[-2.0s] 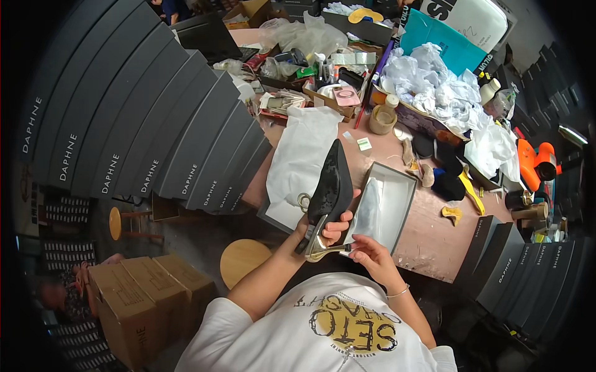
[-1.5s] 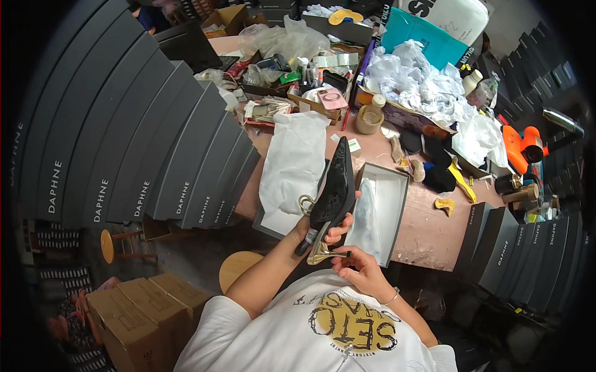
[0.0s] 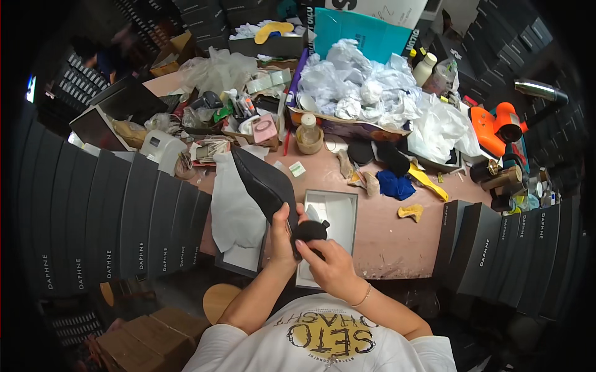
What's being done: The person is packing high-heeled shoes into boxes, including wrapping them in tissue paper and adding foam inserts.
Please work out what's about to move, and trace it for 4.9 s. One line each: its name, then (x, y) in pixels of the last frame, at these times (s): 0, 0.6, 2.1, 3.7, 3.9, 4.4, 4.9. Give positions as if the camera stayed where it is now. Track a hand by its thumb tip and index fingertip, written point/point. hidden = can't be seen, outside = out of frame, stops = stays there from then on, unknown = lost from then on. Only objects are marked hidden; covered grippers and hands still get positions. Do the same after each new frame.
black high-heeled shoe with gold strap: (273, 195) (226, 201) (289, 211) (268, 229) (266, 236) (276, 261) (277, 253)
black sock: (310, 233) (323, 252) (372, 218) stops
beige rag with yellow stains: (411, 212) (411, 212) (411, 212) (341, 267) (315, 277) (311, 296) (326, 281)
left hand: (284, 203)/(300, 203) (214, 208)/(242, 194) (274, 237)/(303, 220) (279, 238)/(292, 235) (279, 245)/(287, 243) (292, 264)/(297, 267) (291, 258)/(298, 259)
right hand: (317, 266)/(306, 246) (329, 273)/(317, 250) (288, 267)/(281, 256) (341, 255)/(338, 249) (317, 287)/(315, 279) (315, 304)/(316, 299) (327, 276)/(328, 275)

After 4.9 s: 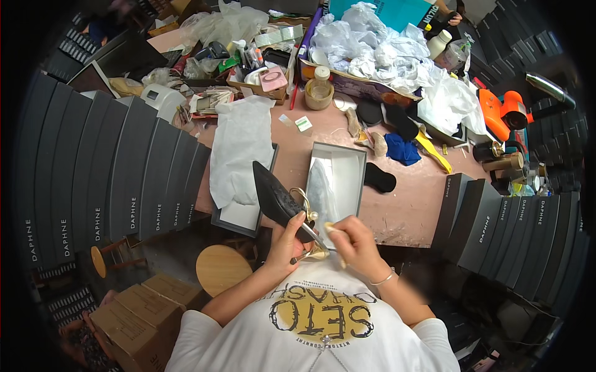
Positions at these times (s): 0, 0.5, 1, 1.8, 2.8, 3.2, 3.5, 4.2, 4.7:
black high-heeled shoe with gold strap: (284, 206) (268, 187) (259, 179) (259, 185) (270, 200) (289, 206) (292, 209) (291, 210) (297, 204)
beige rag with yellow stains: (335, 238) (354, 209) (349, 121) (358, 76) (328, 241) (329, 249) (336, 253) (332, 258) (333, 256)
left hand: (300, 211)/(305, 213) (290, 196)/(293, 195) (278, 186)/(280, 184) (279, 196)/(281, 192) (290, 210)/(294, 210) (310, 219)/(312, 220) (311, 220)/(315, 223) (312, 222)/(315, 225) (318, 220)/(320, 223)
right hand: (337, 234)/(337, 233) (352, 198)/(349, 193) (353, 125)/(353, 123) (350, 79)/(361, 72) (323, 244)/(326, 235) (325, 252)/(328, 246) (329, 256)/(332, 248) (327, 257)/(331, 251) (332, 253)/(336, 248)

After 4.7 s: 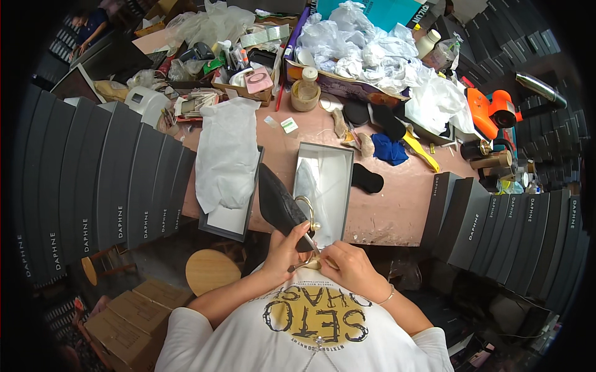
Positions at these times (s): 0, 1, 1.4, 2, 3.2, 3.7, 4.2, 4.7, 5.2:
black high-heeled shoe with gold strap: (284, 209) (218, 169) (225, 160) stops
black high-heeled shoe with gold strap: hidden (304, 199) (297, 197) (294, 234) (255, 165) (279, 232) (382, 212) (316, 218) (311, 208)
white tissue shoe wrap: (307, 186) (306, 195) (302, 191) (292, 215) (266, 167) (270, 229) (321, 173) stops
beige rag with yellow stains: (322, 259) (389, 190) stops
left hand: (305, 224)/(308, 227) (228, 188)/(213, 176) (286, 199)/(282, 183) (251, 202)/(271, 192) (229, 193)/(247, 185) (221, 195)/(239, 195) (320, 232)/(318, 212) (318, 217)/(327, 227) (314, 204)/(320, 210)
right hand: (321, 256)/(325, 252) (309, 218)/(320, 199) (314, 227)/(309, 217) (335, 259)/(342, 221) (261, 265)/(256, 260) (317, 250)/(322, 231) (391, 236)/(405, 220) (371, 210)/(374, 197) (332, 226)/(344, 201)

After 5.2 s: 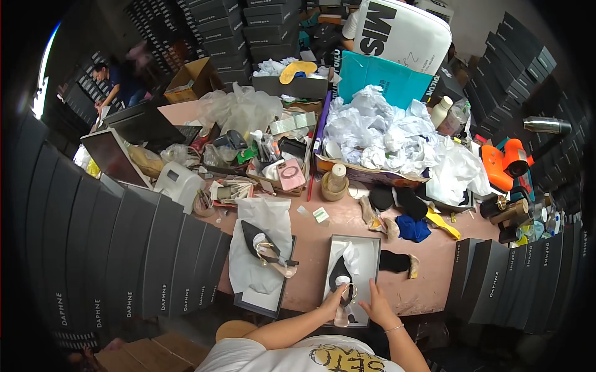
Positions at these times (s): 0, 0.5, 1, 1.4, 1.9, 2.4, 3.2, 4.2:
black high-heeled shoe with gold strap: (342, 286) (337, 295) (326, 300) (327, 301) (323, 300) (326, 297) (344, 293) (344, 293)
white tissue shoe wrap: (350, 256) (350, 256) (350, 256) (350, 256) (350, 256) (350, 256) (345, 272) (352, 253)
beige rag with yellow stains: (413, 266) (413, 266) hidden hidden hidden hidden (415, 264) (401, 228)
black sock: (411, 203) (411, 203) (407, 205) (397, 210) stops
pale gray sock: hidden hidden hidden (413, 201) (413, 201) (406, 200) (423, 225) hidden
left hand: (344, 284)/(350, 287) (339, 293)/(343, 294) (328, 294)/(336, 298) (328, 294)/(336, 299) (328, 294)/(334, 299) (329, 296)/(332, 303) (341, 262)/(345, 268) (279, 221)/(278, 208)
right hand: (361, 303)/(373, 281) (369, 295)/(375, 277) (410, 222)/(415, 211) (408, 228)/(411, 222) (411, 211)/(414, 209) (416, 210)/(416, 208) (414, 273)/(420, 264) (415, 228)/(417, 226)

